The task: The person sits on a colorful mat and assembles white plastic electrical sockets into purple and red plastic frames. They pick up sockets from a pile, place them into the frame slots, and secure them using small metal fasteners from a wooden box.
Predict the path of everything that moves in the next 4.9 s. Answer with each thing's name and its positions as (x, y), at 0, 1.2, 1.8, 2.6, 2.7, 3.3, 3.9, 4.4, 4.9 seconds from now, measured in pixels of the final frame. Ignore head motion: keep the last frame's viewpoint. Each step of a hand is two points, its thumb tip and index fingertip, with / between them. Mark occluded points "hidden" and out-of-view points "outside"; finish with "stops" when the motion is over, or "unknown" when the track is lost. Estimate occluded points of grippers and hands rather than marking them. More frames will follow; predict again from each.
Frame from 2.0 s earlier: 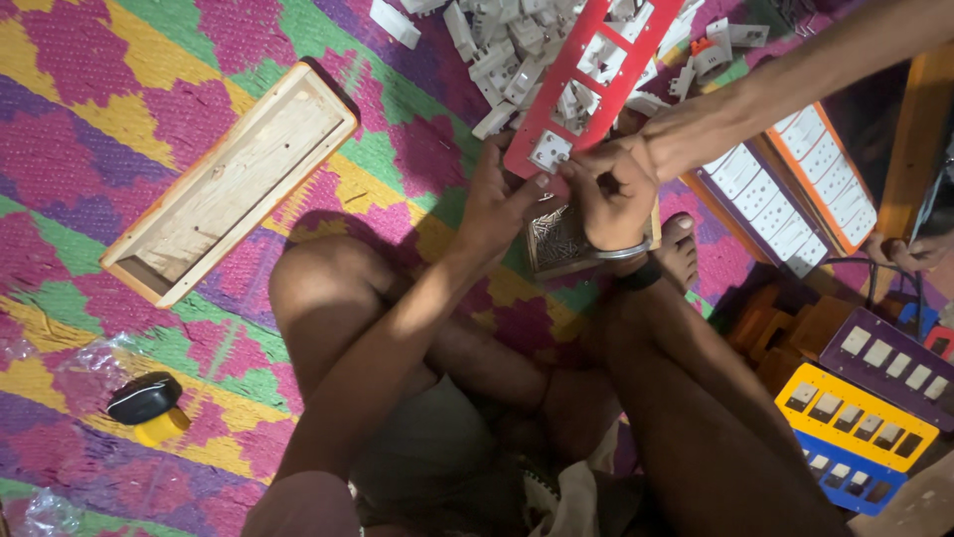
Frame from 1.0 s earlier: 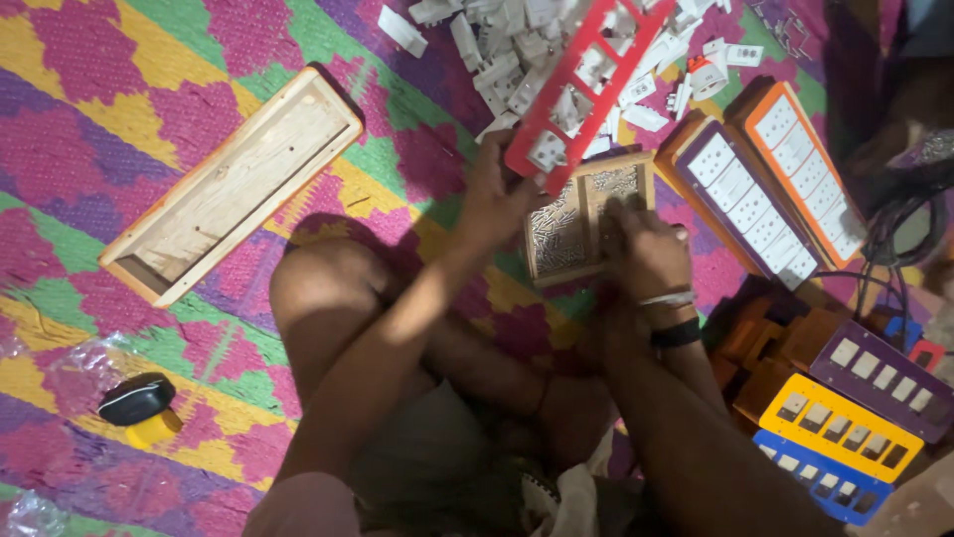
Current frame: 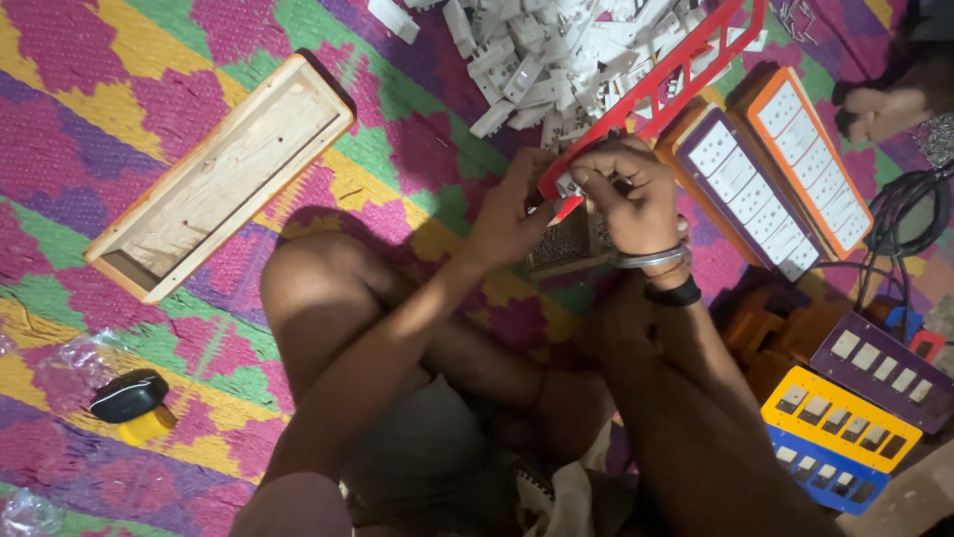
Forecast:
right hand: (577, 170)/(578, 167) (577, 183)/(584, 175) (595, 169)/(616, 171) (592, 165)/(605, 166) (592, 165)/(604, 167) (583, 173)/(599, 181) (579, 181)/(599, 177) (583, 182)/(602, 175) (595, 178)/(612, 177)

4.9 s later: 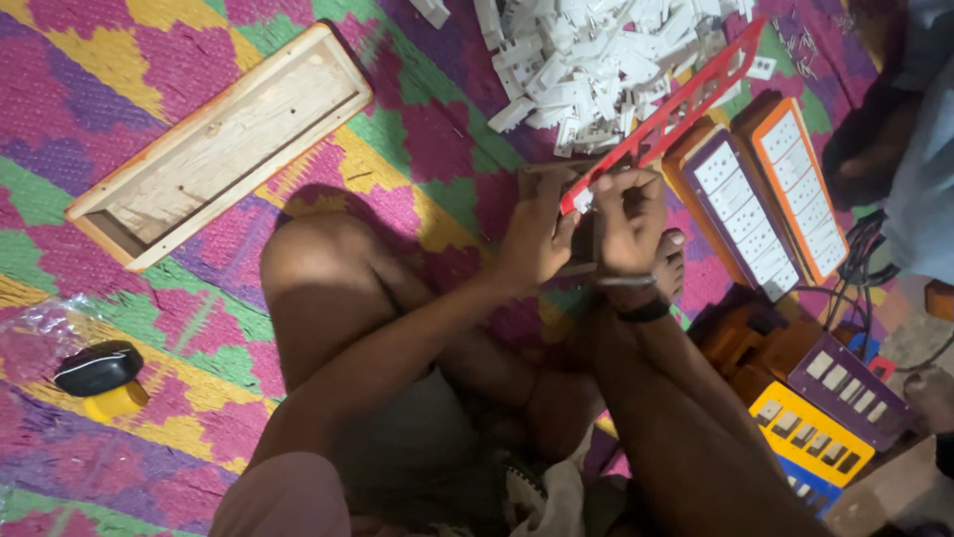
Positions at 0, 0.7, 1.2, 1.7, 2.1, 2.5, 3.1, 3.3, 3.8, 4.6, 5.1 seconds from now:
red plastic frame: (666, 116) (676, 128) (674, 124) (700, 131) (718, 129) (723, 165) (737, 154) (737, 156) (731, 155) (646, 105) (676, 119)
white square socket: (581, 200) (587, 208) (587, 209) (599, 211) (607, 208) (604, 234) (633, 206) (631, 209) (627, 208) (581, 150) (593, 175)
left hand: (577, 213)/(575, 174) (583, 215)/(580, 180) (584, 217)/(583, 184) (591, 217)/(593, 185) (605, 213)/(608, 183) (604, 224)/(612, 201) (607, 228)/(626, 200) (607, 231)/(627, 205) (596, 234)/(623, 201) (564, 165)/(562, 126) (573, 189)/(575, 151)
right hand: (600, 185)/(618, 186) (603, 189)/(624, 198) (599, 190)/(619, 194) (614, 196)/(628, 193) (622, 203)/(634, 197) (626, 226)/(633, 214) (636, 228)/(645, 213) (632, 228)/(641, 222) (630, 227)/(638, 222) (597, 231)/(596, 222) (627, 219)/(628, 209)

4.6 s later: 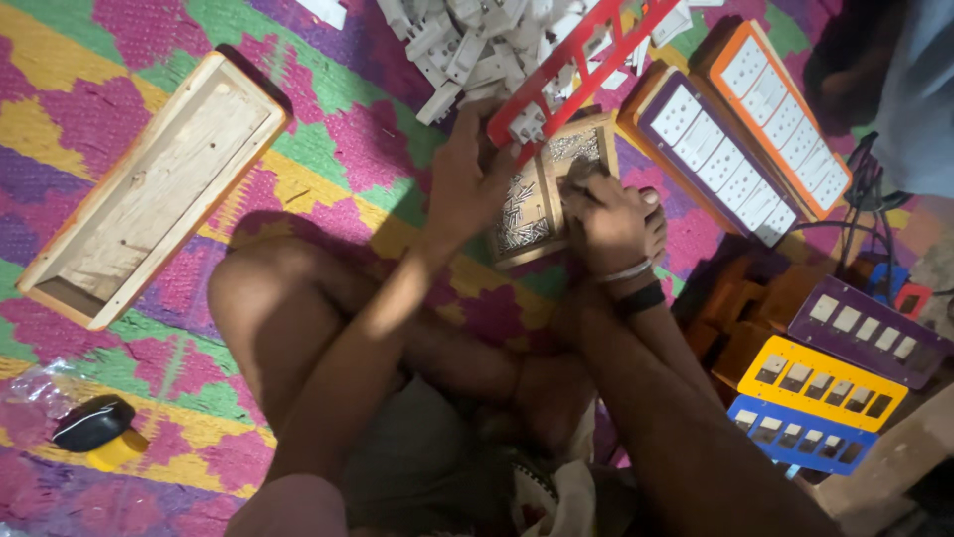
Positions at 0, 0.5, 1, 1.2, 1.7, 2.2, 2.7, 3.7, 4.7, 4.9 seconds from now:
red plastic frame: (584, 63) (621, 70) (647, 86) (643, 78) (644, 82) (655, 85) (663, 86) (683, 87) (459, 14) (470, 3)
white square socket: (526, 124) (547, 147) (562, 168) (564, 168) (563, 171) (576, 175) (571, 182) (537, 183) (420, 125) (421, 121)
left hand: (513, 143)/(501, 103) (529, 165)/(522, 125) (549, 182)/(546, 139) (550, 185)/(548, 143) (555, 183)/(550, 143) (563, 193)/(558, 152) (567, 195)/(560, 152) (553, 211)/(530, 114) (456, 128)/(369, 38) (445, 126)/(368, 40)
right hand: (569, 204)/(565, 194) (595, 186)/(593, 176) (581, 158)/(580, 156) (581, 158)/(582, 154) (579, 158)/(581, 155) (601, 144)/(606, 149) (598, 159)/(618, 160) (583, 174)/(578, 182) (554, 23)/outside (592, 23)/(604, 20)

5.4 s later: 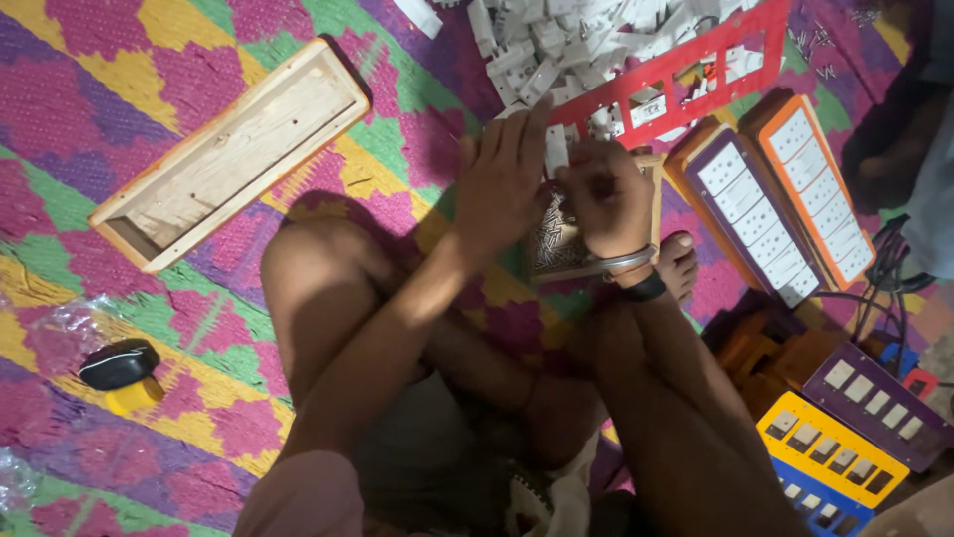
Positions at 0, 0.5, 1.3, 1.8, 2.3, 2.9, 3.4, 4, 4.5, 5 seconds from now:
red plastic frame: (656, 92) (548, 64) (657, 112) (647, 119) (627, 85) (644, 114) (648, 123) (618, 88) (635, 100) (638, 120)
white square socket: (484, 139) (487, 144) hidden hidden (523, 163) hidden hidden (531, 168) hidden hidden
white rectangular switch: (556, 149) (497, 115) (559, 165) (557, 167) (538, 140) (555, 161) (563, 170) (543, 144) (551, 153) (562, 169)
white rectangular switch: hidden hidden (577, 155) (573, 157) (554, 129) (571, 154) (579, 162) (559, 132) (568, 143) (578, 160)
left hand: (551, 188)/(544, 98) (513, 162)/(469, 68) (545, 205)/(553, 113) (545, 208)/(546, 122) (538, 190)/(518, 90) (542, 202)/(544, 110) (547, 211)/(553, 124) (542, 185)/(519, 95) (545, 200)/(534, 103) (549, 211)/(551, 123)
right hand: (564, 176)/(576, 154) (670, 109)/(668, 102) (592, 169)/(595, 156) (589, 184)/(593, 171) (556, 241)/(548, 232) (605, 202)/(592, 189) (590, 190)/(590, 189) (551, 244)/(553, 219) (563, 232)/(561, 221) (593, 203)/(587, 197)

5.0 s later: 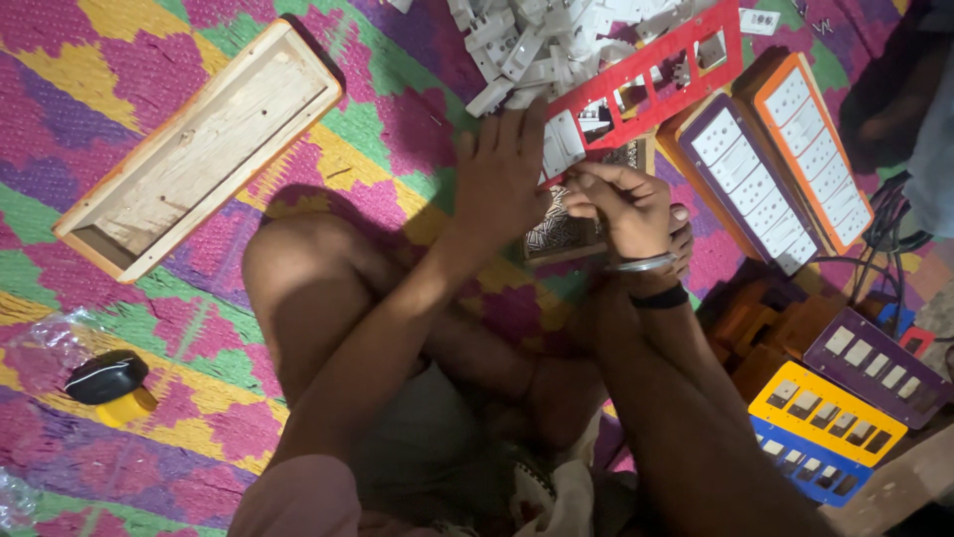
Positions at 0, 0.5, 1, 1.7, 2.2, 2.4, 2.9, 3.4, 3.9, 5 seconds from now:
red plastic frame: (629, 90) (635, 95) (648, 89) (617, 61) (652, 133) (654, 139) (654, 138) (657, 137) (660, 140) (646, 131)
white square socket: hidden hidden (551, 174) hidden hidden hidden hidden hidden hidden (534, 224)
white rectangular switch: (552, 146) (557, 150) (562, 150) (537, 124) (566, 175) (569, 181) (573, 180) (577, 187) (580, 186) (561, 198)
white rectangular switch: (568, 136) (573, 140) (580, 140) (553, 113) (580, 165) (583, 173) (583, 173) (588, 178) (593, 180) (576, 185)
left hand: (540, 190)/(538, 97) (545, 194)/(544, 100) (564, 200)/(544, 104) (529, 172)/(513, 71) (541, 212)/(563, 124) (545, 216)/(566, 128) (551, 208)/(570, 132) (556, 216)/(580, 144) (561, 218)/(579, 138) (566, 170)/(556, 158)
right hand: (585, 180)/(579, 173) (573, 182)/(574, 175) (577, 173)/(603, 177) (560, 213)/(566, 203) (603, 164)/(604, 158) (594, 163)/(596, 161) (588, 163)/(593, 163) (597, 161)/(601, 161) (595, 164)/(607, 163) (612, 174)/(612, 178)

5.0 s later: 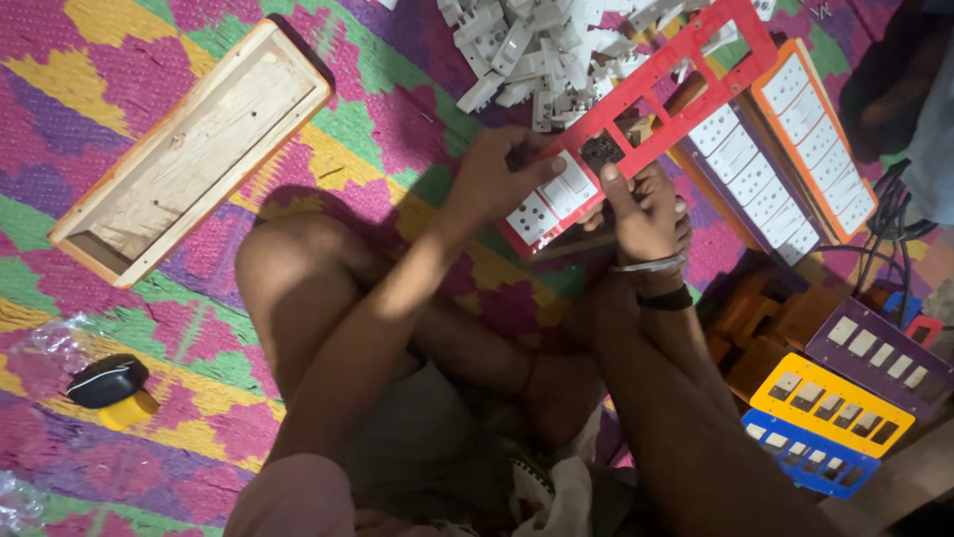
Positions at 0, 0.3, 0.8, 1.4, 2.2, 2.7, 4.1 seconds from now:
red plastic frame: (641, 122) (651, 123) (641, 123) (648, 117) (602, 53) (588, 52) (657, 121)
white square socket: (531, 219) (536, 223) (525, 219) (531, 217) (513, 138) (511, 138) (551, 181)
white rectangular switch: (558, 192) (563, 196) (551, 193) (557, 191) (529, 108) (526, 106) (573, 163)
white rectangular switch: (572, 179) (578, 183) (567, 180) (573, 178) (548, 93) (543, 91) (593, 152)
left hand: (561, 164)/(551, 152) (569, 166)/(555, 149) (560, 154)/(549, 150) (562, 157)/(552, 150) (536, 155)/(506, 60) (527, 155)/(494, 64) (553, 202)/(566, 116)
right hand: (609, 167)/(609, 171) (610, 169)/(614, 177) (602, 171)/(599, 173) (607, 166)/(606, 166) (576, 183)/(577, 175) (546, 215)/(544, 200) (605, 160)/(605, 155)

